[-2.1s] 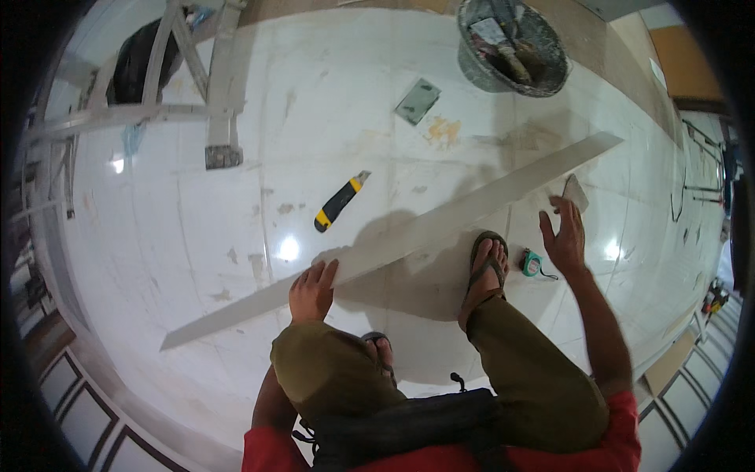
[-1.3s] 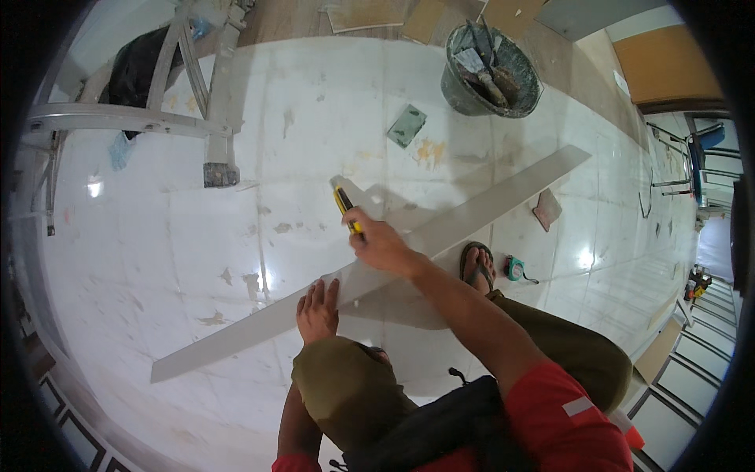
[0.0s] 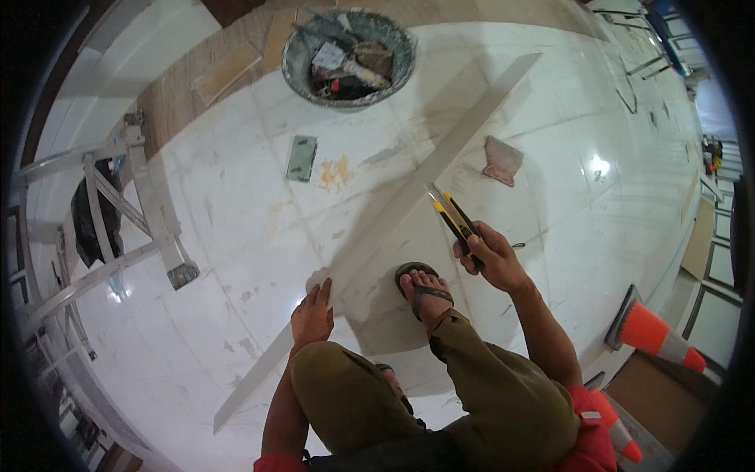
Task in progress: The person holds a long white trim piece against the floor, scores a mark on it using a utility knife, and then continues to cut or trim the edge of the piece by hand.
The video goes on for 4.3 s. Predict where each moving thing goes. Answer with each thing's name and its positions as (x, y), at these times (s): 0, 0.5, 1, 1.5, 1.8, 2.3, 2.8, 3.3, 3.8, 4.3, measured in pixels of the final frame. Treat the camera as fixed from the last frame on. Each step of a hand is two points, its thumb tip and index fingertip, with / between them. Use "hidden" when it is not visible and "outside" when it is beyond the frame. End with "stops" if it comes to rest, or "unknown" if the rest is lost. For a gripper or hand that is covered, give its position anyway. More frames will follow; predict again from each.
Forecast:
yellow and black utility knife: (458, 227) (466, 237) (484, 239) (474, 244) (479, 241) (481, 226) (463, 193) (471, 201) (492, 172) (524, 144)
left hand: (328, 309)/(325, 280) (324, 318)/(324, 287) (326, 316)/(326, 285) (322, 315)/(319, 284) (324, 314)/(322, 283) (325, 317)/(329, 283) (328, 323)/(335, 289) (335, 330)/(307, 288) (311, 316)/(285, 276) (336, 324)/(303, 263)
right hand: (471, 233)/(458, 237) (479, 256)/(466, 248) (492, 258)/(481, 249) (486, 261)/(472, 251) (491, 257)/(475, 250) (475, 238)/(467, 228) (442, 186)/(442, 192) (450, 198)/(453, 199) (479, 161)/(480, 162) (511, 129)/(510, 132)

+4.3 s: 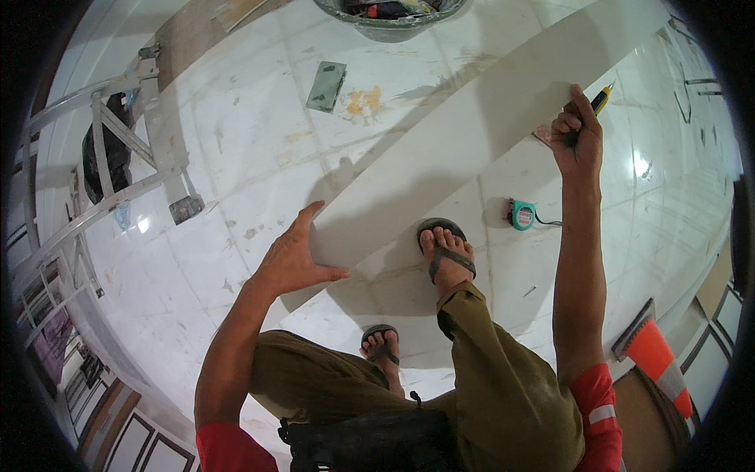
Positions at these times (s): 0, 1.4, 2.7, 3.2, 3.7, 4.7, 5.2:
long white trim strip: (399, 189) (414, 185) (402, 184) (403, 204) (395, 208) (418, 188) (418, 186)
yellow and black utility knife: (592, 111) (590, 114) (572, 120) (570, 118) (569, 121) (449, 231) (448, 229)
left hand: (346, 277)/(318, 203) (367, 262)/(340, 188) (354, 255)/(342, 193) (366, 264)/(362, 210) (378, 249)/(371, 215) (404, 217)/(401, 181) (405, 215)/(401, 180)
right hand: (577, 91)/(575, 94) (578, 93)/(577, 97) (553, 105)/(557, 113) (546, 109)/(551, 118) (545, 112)/(547, 123) (460, 239)/(450, 224) (457, 239)/(447, 226)

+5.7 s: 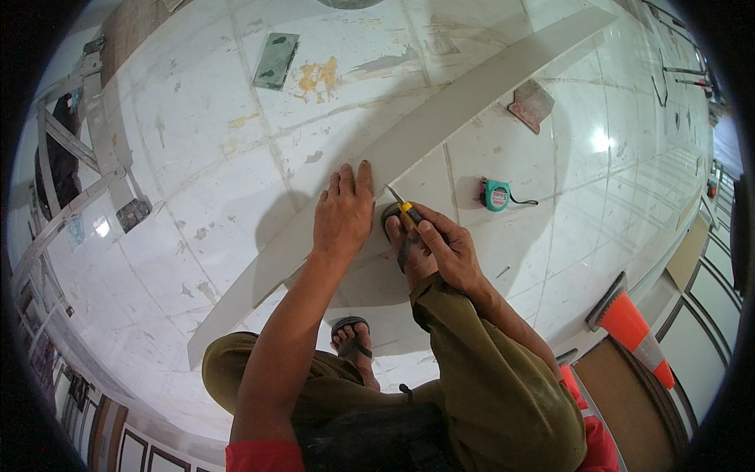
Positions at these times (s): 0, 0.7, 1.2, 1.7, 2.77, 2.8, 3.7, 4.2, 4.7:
yellow and black utility knife: (413, 214) (414, 214) (414, 214) (414, 214) (406, 203) stops
right hand: (423, 226)/(413, 210) (424, 226)/(413, 211) (424, 225)/(414, 208) (424, 226)/(415, 210) (402, 211)/(407, 206) (400, 210)/(406, 205) (395, 206)/(404, 201) (392, 203)/(402, 196) (393, 209)/(403, 203)

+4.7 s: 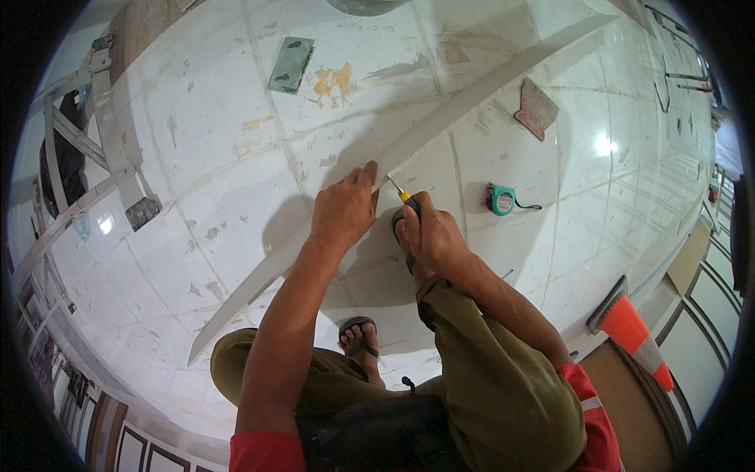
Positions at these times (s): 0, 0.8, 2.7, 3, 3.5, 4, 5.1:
right hand: (404, 213)/(414, 207) (405, 209)/(415, 200) (397, 205)/(410, 214) (397, 201)/(407, 212) (397, 200)/(407, 208) (402, 208)/(411, 216) (393, 200)/(401, 204)

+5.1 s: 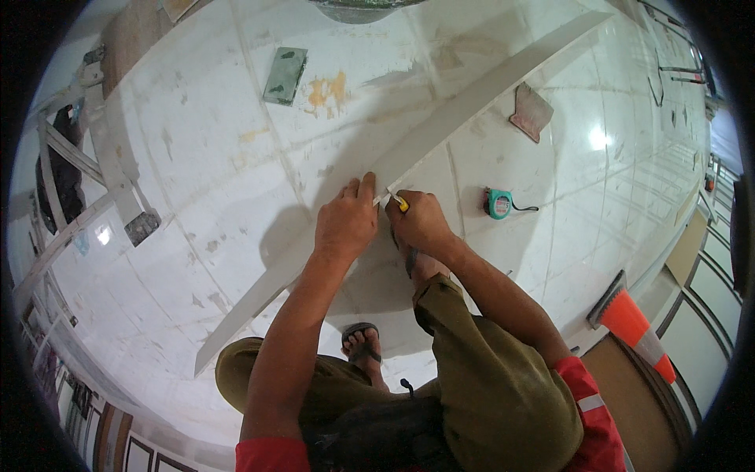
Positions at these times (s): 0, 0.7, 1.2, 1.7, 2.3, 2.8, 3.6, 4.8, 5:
yellow and black utility knife: (405, 208) (401, 203) (407, 210) (421, 224) (427, 204) (457, 210) (423, 209) (416, 197) (416, 197)
right hand: (389, 206)/(397, 210) (385, 201)/(394, 205) (395, 211)/(403, 216) (403, 226)/(416, 230) (415, 207)/(413, 202) (446, 199)/(442, 199) (411, 209)/(414, 212) (403, 199)/(412, 202) (401, 198)/(411, 201)

